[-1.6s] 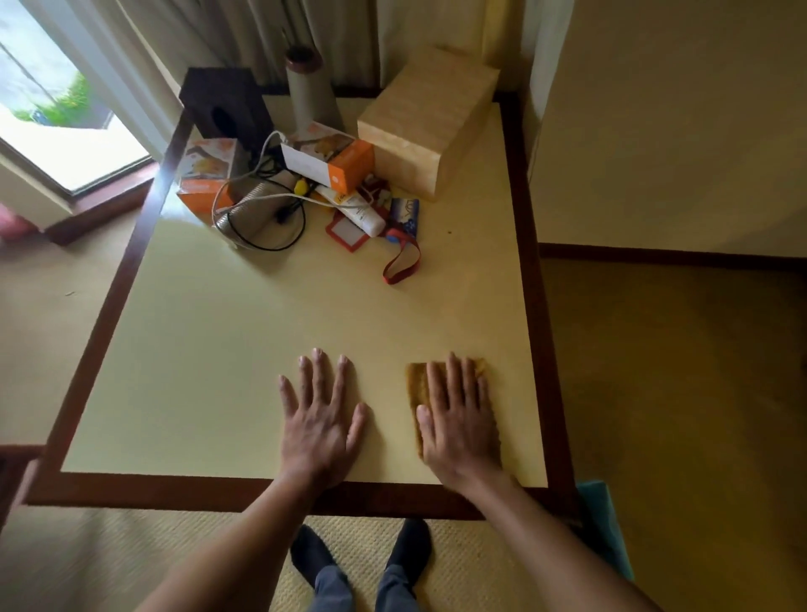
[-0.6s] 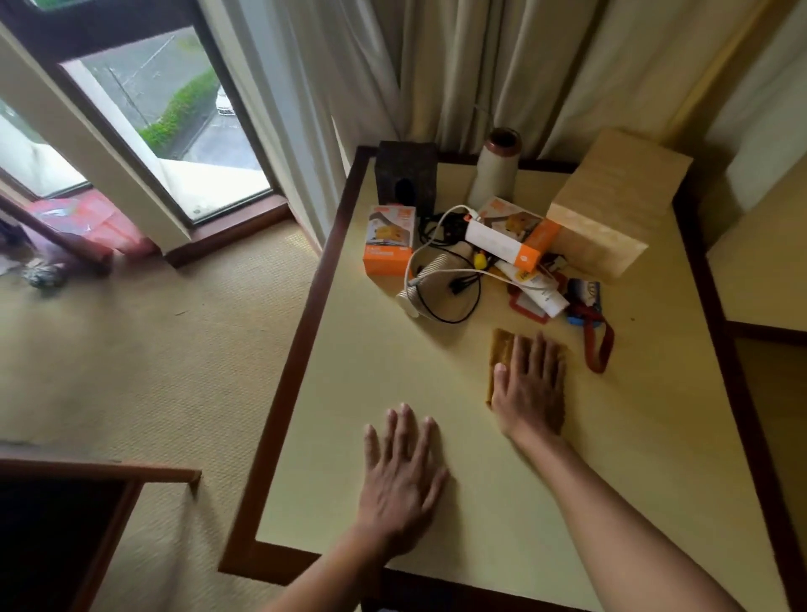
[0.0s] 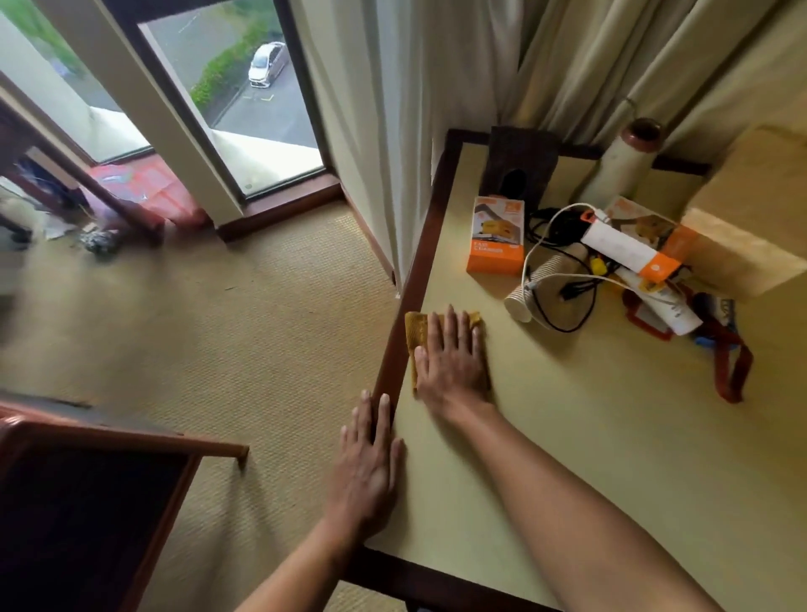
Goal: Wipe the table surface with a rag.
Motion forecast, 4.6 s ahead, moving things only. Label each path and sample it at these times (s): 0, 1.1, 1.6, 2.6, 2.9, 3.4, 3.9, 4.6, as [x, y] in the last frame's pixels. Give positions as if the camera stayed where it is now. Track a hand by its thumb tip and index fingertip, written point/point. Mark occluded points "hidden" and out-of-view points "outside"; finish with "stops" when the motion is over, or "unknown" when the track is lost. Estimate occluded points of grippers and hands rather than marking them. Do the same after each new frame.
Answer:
yellow rag: [444, 350] [394, 539] [489, 545] outside outside outside outside [445, 517]
left hand: [397, 439]/[379, 395] [363, 442]/[375, 402] [404, 471]/[390, 421] [750, 609]/[711, 531] [749, 607]/[710, 532] [749, 607]/[718, 535] [535, 565]/[503, 509] [374, 489]/[371, 450]
right hand: [421, 347]/[438, 312] [374, 553]/[384, 490] [455, 538]/[467, 481] outside outside outside [688, 577]/[707, 529] [411, 505]/[441, 463]

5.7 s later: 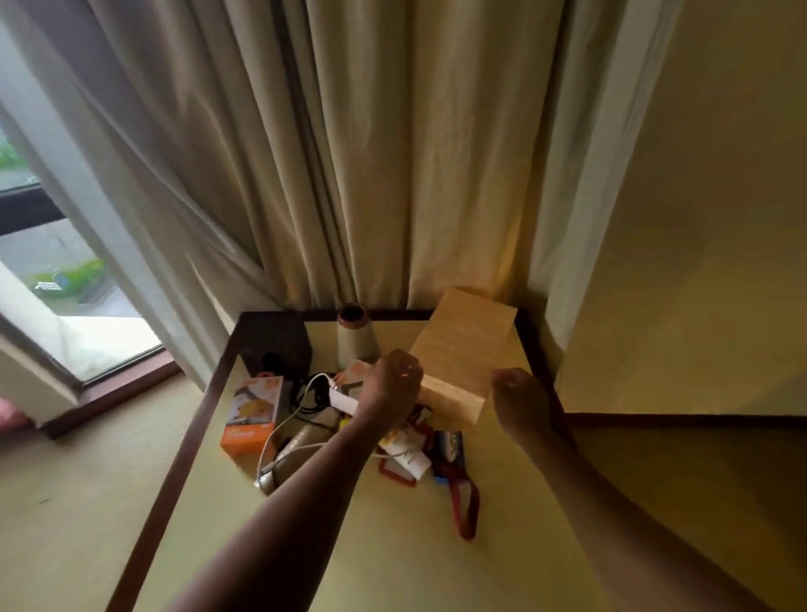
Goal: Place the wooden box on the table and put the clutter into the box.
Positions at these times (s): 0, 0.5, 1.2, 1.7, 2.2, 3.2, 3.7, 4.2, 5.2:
wooden box: [462, 351] [467, 353] [440, 344] [347, 544] outside outside stops
orange and white charger box: [253, 416] [253, 416] [253, 416] [253, 416] [253, 416] [258, 399] [260, 398] [261, 469] outside
orange and white charger box: [351, 389] [351, 389] [351, 389] [351, 389] [351, 389] [365, 395] [373, 392] [390, 478] outside
left hand: [415, 369]/[416, 367] [436, 351]/[424, 345] [416, 433]/[403, 413] [269, 499]/[257, 488] outside/[280, 608] [267, 409]/[244, 394] [278, 411]/[238, 387] [273, 505]/[192, 411] outside/[325, 579]
right hand: [499, 377]/[493, 383] [505, 368]/[493, 380] [476, 384]/[516, 338] outside/[358, 591] [479, 605]/[495, 558] [378, 408]/[393, 381] [367, 409]/[399, 363] [354, 534]/[410, 469] outside/[431, 579]

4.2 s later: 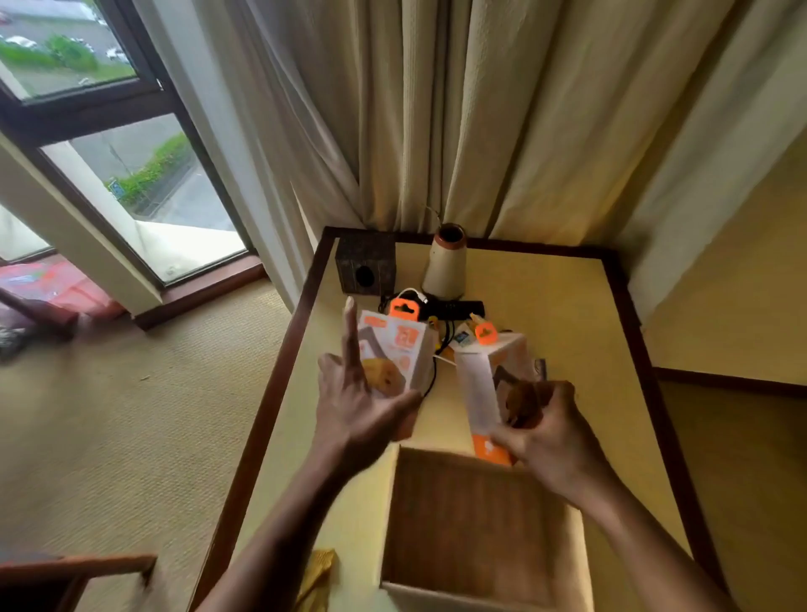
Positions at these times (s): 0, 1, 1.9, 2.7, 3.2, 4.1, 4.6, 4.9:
orange and white charger box: [391, 366] [439, 521] [430, 534] [424, 521] stops
orange and white charger box: [494, 391] [496, 531] [486, 541] stops
small blue packet: [536, 383] [536, 383] [536, 383] [528, 377] [553, 359] [534, 513] [542, 566] [545, 588]
orange soap box: hidden [483, 338] [483, 338] [487, 332] [490, 328] [485, 516] [466, 526] [470, 516]
left hand: [424, 394]/[343, 305] [474, 538]/[434, 465] [452, 513]/[441, 482] [489, 336]/[476, 323] [485, 327]/[476, 324] [518, 502]/[493, 480] [488, 520]/[462, 483] [484, 513]/[486, 495]
right hand: [481, 430]/[528, 384] [470, 560]/[532, 479] [485, 516]/[508, 481] [520, 363]/[547, 354] [538, 357]/[564, 351] [526, 514]/[533, 494] [541, 546]/[549, 523] [548, 557]/[527, 533]

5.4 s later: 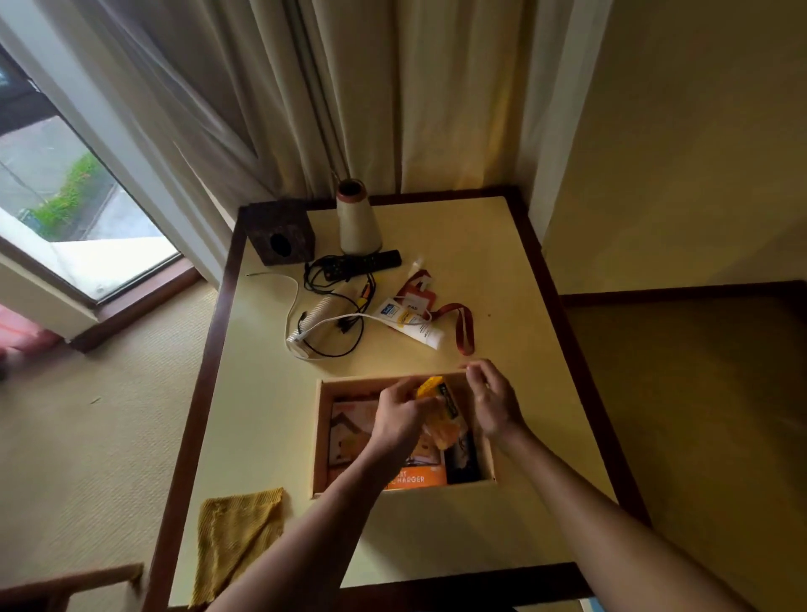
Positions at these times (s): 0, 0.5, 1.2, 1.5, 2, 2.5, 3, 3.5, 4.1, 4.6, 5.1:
orange soap box: [441, 411] [463, 432] [456, 444] stops
white lotion tube: [410, 323] [410, 323] [410, 323] [403, 321] [420, 312] [416, 350] [384, 464] [381, 471] stops
stack of paper cups: [318, 323] [318, 323] [318, 323] [323, 310] [325, 304] [309, 325] [375, 377] [401, 426] [382, 432] stops
red visitor badge with lanyard: [415, 302] [415, 302] [415, 302] [415, 302] [415, 302] [415, 302] [415, 302] [415, 302] [415, 302] [411, 318] [414, 304]
left hand: [436, 400]/[440, 387] [458, 420]/[462, 406] [368, 331]/[380, 323] [327, 309]/[315, 293] [337, 307]/[311, 288] [325, 302]/[316, 319] [354, 405]/[361, 366] [389, 438]/[401, 402] [355, 294]/[364, 299] [358, 267]/[356, 263] [364, 270]/[356, 263]
right hand: [468, 363]/[456, 369] [476, 365]/[458, 373] [447, 331]/[442, 333] [418, 341]/[433, 324] [418, 312]/[430, 295] [433, 347]/[439, 337] [413, 471]/[408, 443] [421, 465]/[418, 452] [426, 308]/[424, 316] [415, 270]/[433, 287] [430, 271]/[434, 278]

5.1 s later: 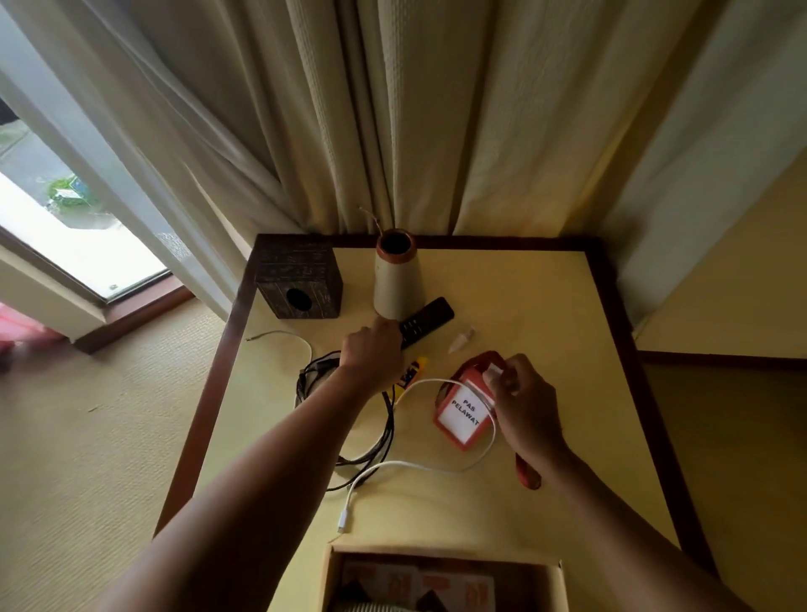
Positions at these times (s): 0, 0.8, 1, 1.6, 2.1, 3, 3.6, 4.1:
black remote control: [410, 329] [443, 575] [444, 568] [433, 591] stops
red visitor badge with lanyard: [465, 409] outside outside [513, 599] [429, 500] outside [374, 589] outside
left hand: [401, 346]/[391, 332] outside/[411, 563] outside/[411, 560] outside/[473, 601] [368, 590]/[384, 489] outside outside/[335, 577] outside
right hand: [493, 370]/[498, 380] [600, 584]/[606, 572] [611, 587]/[620, 587] [598, 579]/[600, 573] outside/[519, 531] unknown

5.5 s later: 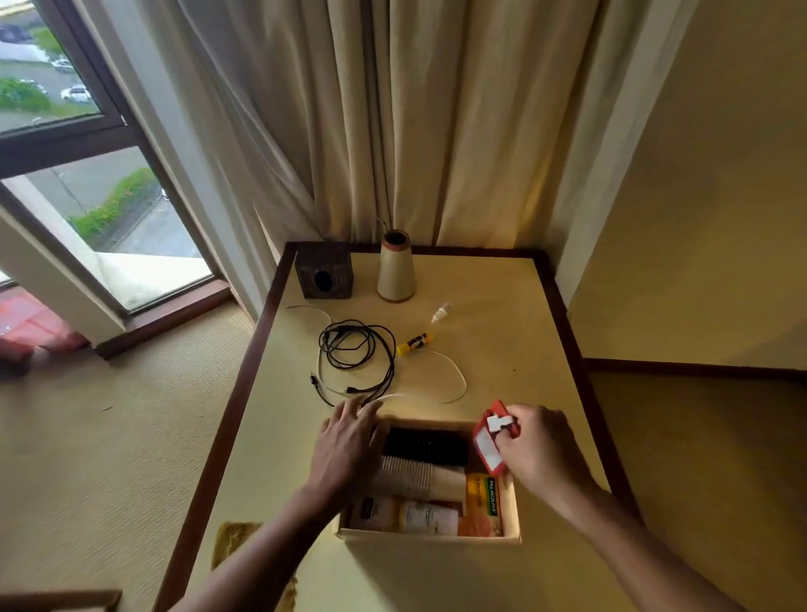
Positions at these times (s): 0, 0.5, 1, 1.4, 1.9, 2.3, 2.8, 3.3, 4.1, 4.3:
red visitor badge with lanyard: [494, 438] [488, 445] [481, 444] [478, 441] [484, 443] stops
yellow glue stick: [415, 343] [415, 343] [415, 343] [415, 343] [415, 343] [423, 342] [419, 336] [462, 454] [469, 461] [470, 462]
small white bottle: [441, 313] [441, 313] [441, 313] [441, 313] [441, 313] [435, 320] [476, 343] [493, 464] [495, 496] [498, 506]
left hand: [387, 420]/[383, 394] [390, 426]/[380, 417] [393, 443]/[381, 415] [394, 432]/[379, 415] [415, 339]/[419, 342] [411, 348]/[413, 338] [419, 338]/[422, 325] [463, 448]/[469, 425] [481, 474]/[482, 457] [472, 464]/[479, 447]
right hand: [496, 427]/[498, 429] [490, 457]/[492, 444] [491, 452]/[486, 437] [487, 435]/[490, 447] [457, 332]/[452, 333] [444, 321]/[438, 318] [474, 346]/[477, 342] [493, 465]/[492, 447] [498, 483]/[491, 475] [496, 488]/[498, 486]

